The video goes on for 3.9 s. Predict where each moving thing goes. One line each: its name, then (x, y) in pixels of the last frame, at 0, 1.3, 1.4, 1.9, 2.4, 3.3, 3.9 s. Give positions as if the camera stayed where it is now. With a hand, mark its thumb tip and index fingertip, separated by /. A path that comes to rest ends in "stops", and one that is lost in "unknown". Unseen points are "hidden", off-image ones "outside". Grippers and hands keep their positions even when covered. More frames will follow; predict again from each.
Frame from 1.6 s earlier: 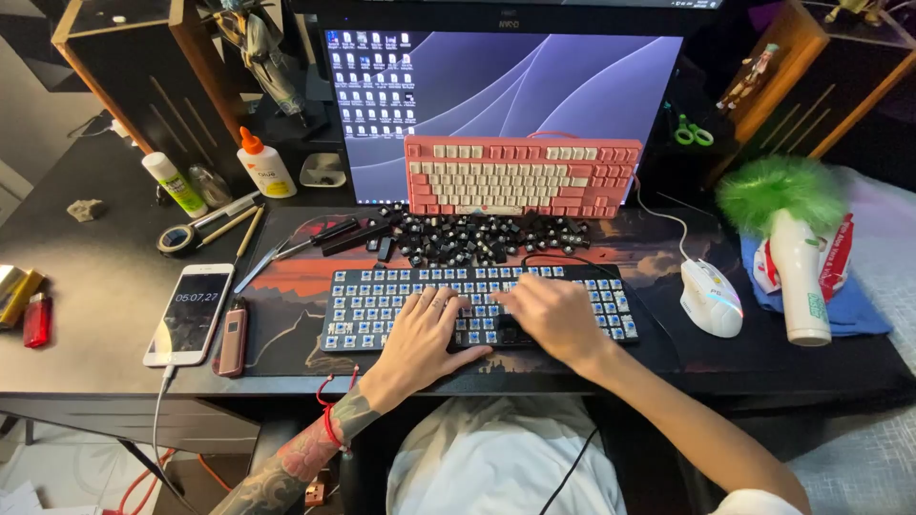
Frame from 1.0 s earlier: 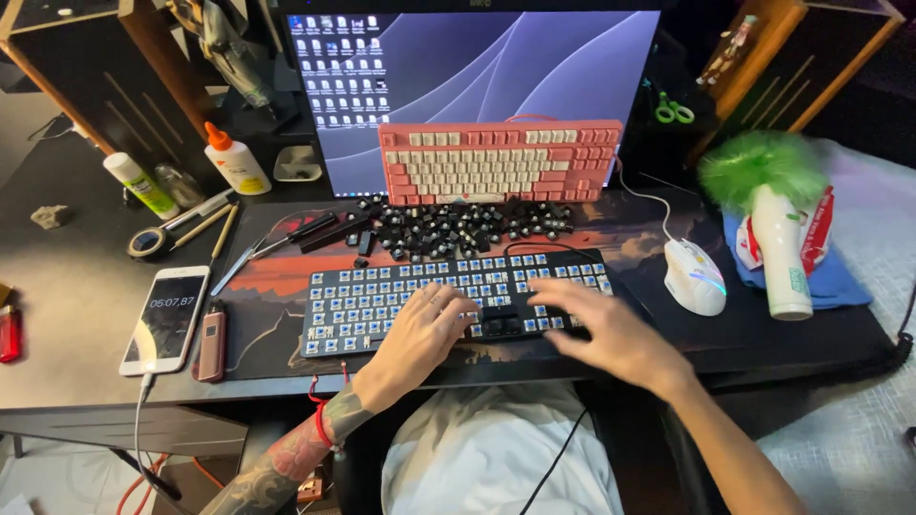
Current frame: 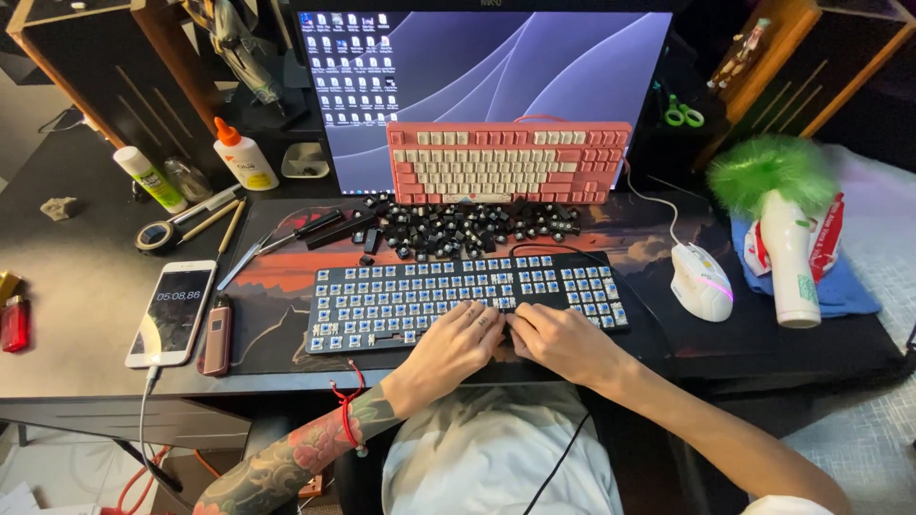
small bunch of black keycaps: hidden (479, 329) (479, 329) (483, 325) (497, 326) (498, 313) (494, 311)
left hand: (500, 324)/(499, 324) (487, 338)/(486, 310) (486, 338)/(487, 309) (484, 335)/(487, 307) (484, 331)/(488, 323) (480, 328)/(482, 309) (490, 331)/(487, 295)
right hand: (512, 335)/(524, 331) (501, 330)/(501, 322) (497, 329)/(496, 323) (488, 288)/(499, 300) (493, 360)/(504, 343) (504, 324)/(499, 309) (505, 320)/(500, 310)

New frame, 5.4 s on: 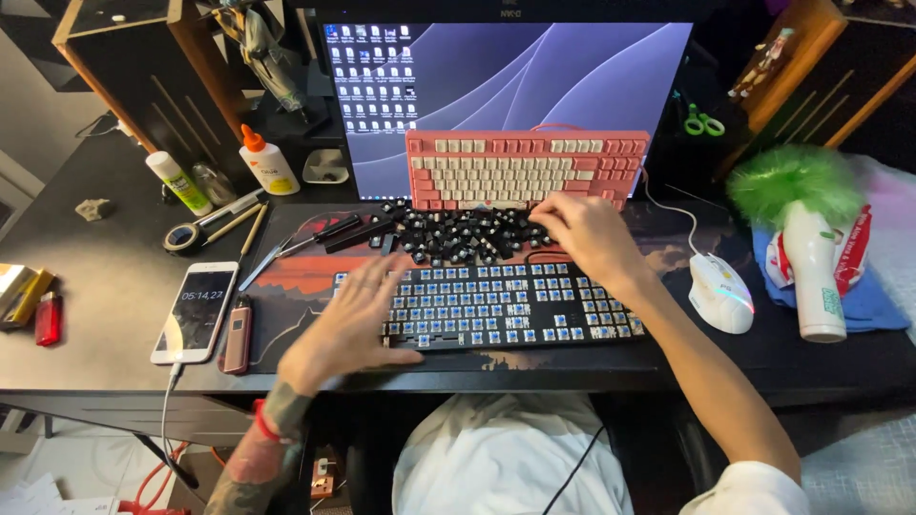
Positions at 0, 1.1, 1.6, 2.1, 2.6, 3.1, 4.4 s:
black-handled screwdriver: (326, 232) (326, 232) (326, 232) (330, 229) (334, 227) (371, 228) (385, 243)
black keyboard with exposed blue switches: (487, 305) (508, 314) stops
left hand: (423, 365)/(410, 263) (518, 309)/(540, 190) (534, 275)/(544, 188) (370, 174)/(368, 148) (328, 240)/(323, 227) (364, 244)/(365, 224) (348, 284)/(372, 272)
right hand: (531, 222)/(538, 224) (547, 332)/(528, 272) (570, 243)/(568, 187) (468, 368)/(438, 357) (476, 289)/(501, 330) (429, 267)/(435, 223) (380, 225)/(385, 236)

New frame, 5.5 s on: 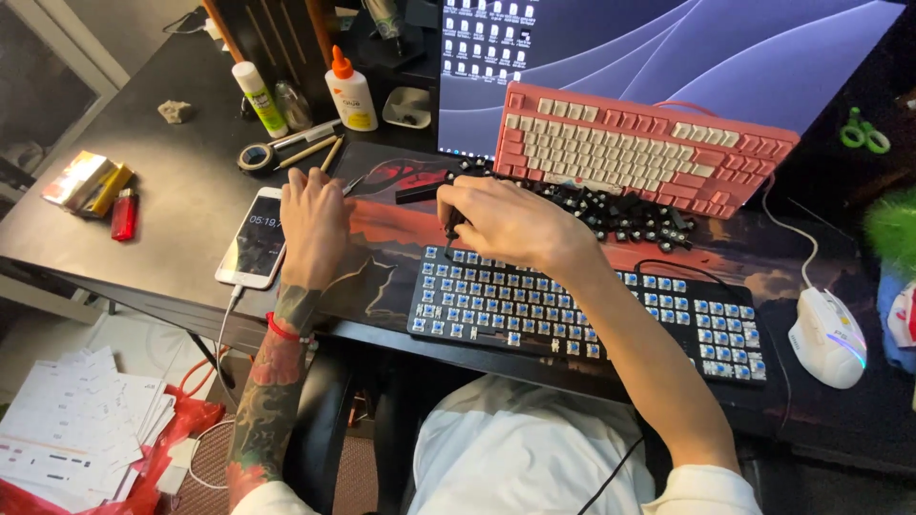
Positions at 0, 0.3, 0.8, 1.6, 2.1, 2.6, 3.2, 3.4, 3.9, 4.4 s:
left hand: (353, 208)/(342, 190) (336, 200)/(326, 192) (370, 227)/(387, 210) (407, 253)/(420, 249) (398, 245)/(415, 246) (401, 244)/(421, 246) stops
right hand: (454, 226)/(452, 222) (443, 213)/(431, 189) (450, 223)/(435, 181) (449, 202)/(442, 168) (452, 215)/(455, 197) (458, 225)/(440, 186) (451, 213)/(449, 195) (461, 228)/(446, 199) (432, 233)/(429, 180) (444, 215)/(445, 187)

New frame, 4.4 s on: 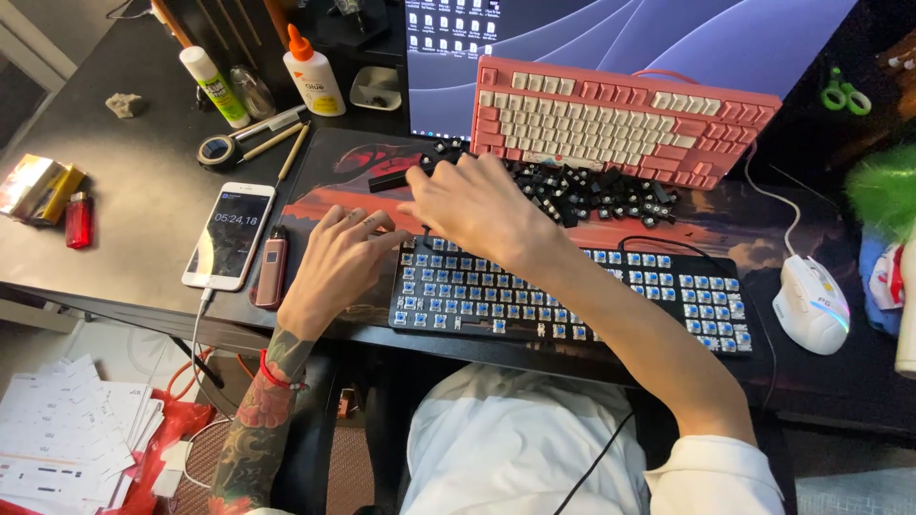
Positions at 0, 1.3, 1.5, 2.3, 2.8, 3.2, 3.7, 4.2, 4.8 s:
black-handled screwdriver: (426, 226) (425, 217) (425, 218) (428, 222) (429, 224) (437, 208) stops
right hand: (418, 206)/(417, 176) (432, 227)/(365, 165) (423, 213)/(367, 159) (420, 218)/(379, 172) (432, 222)/(375, 169) (428, 187)/(422, 189) (430, 188)/(429, 198) (431, 190)/(429, 200) (410, 213)/(410, 184)

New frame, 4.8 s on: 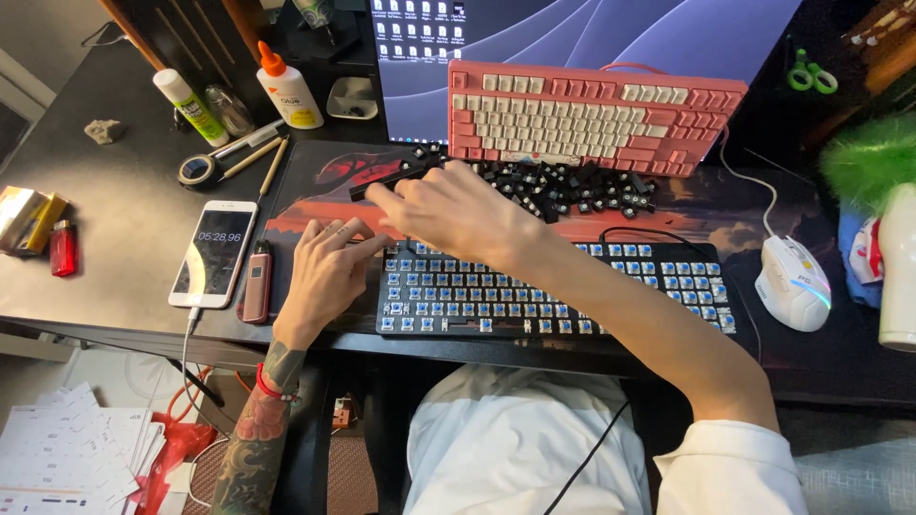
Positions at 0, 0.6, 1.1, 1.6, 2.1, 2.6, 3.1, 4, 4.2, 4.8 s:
black-handled screwdriver: (417, 219) (416, 222) (428, 210) (426, 217) (428, 210) (429, 210) (425, 212) (418, 214) (434, 179) (559, 198)
left hand: (366, 244)/(388, 242) (368, 243)/(388, 243) (365, 246)/(390, 242) (362, 246)/(390, 243) (367, 244)/(390, 243) (369, 243)/(388, 242) (366, 243)/(389, 242) (362, 241)/(383, 240) (358, 241)/(380, 237) (337, 246)/(344, 221)
right hand: (388, 220)/(387, 191) (420, 225)/(417, 219) (428, 218)/(424, 220) (429, 224)/(418, 224) (427, 206)/(423, 212) (432, 207)/(422, 213) (421, 212)/(420, 221) (414, 218)/(397, 209) (423, 189)/(416, 185) (563, 199)/(551, 192)

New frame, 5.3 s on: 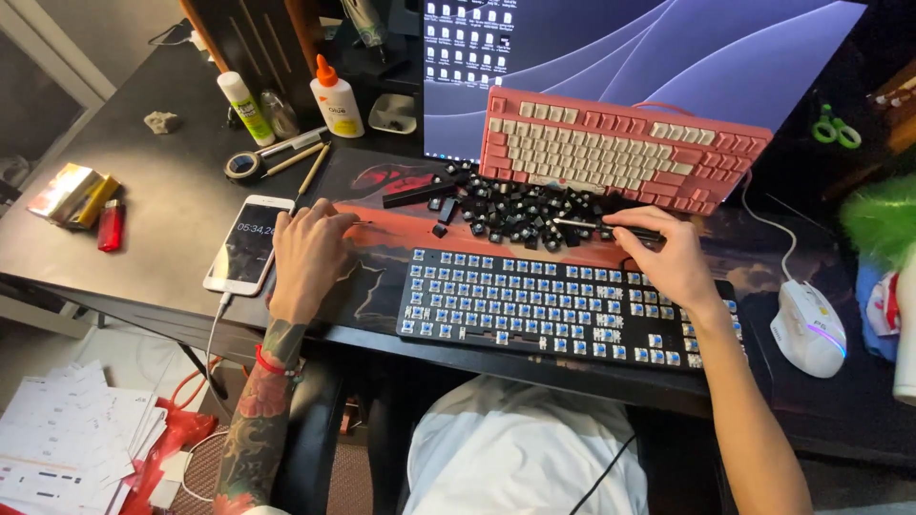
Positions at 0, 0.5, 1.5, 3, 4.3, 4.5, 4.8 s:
black-handled screwdriver: (613, 229) (658, 245) (662, 264) stops
left hand: (346, 247)/(353, 223) (381, 251)/(382, 250) (381, 231)/(393, 223) (399, 189)/(403, 178) (502, 176)/(522, 157) (507, 176)/(520, 158) (499, 176)/(508, 161)
right hand: (618, 227)/(607, 217) (643, 245)/(629, 228) (799, 332)/(808, 298) (642, 259)/(640, 230) (594, 209)/(602, 166) (599, 215)/(608, 179) (642, 207)/(684, 166)

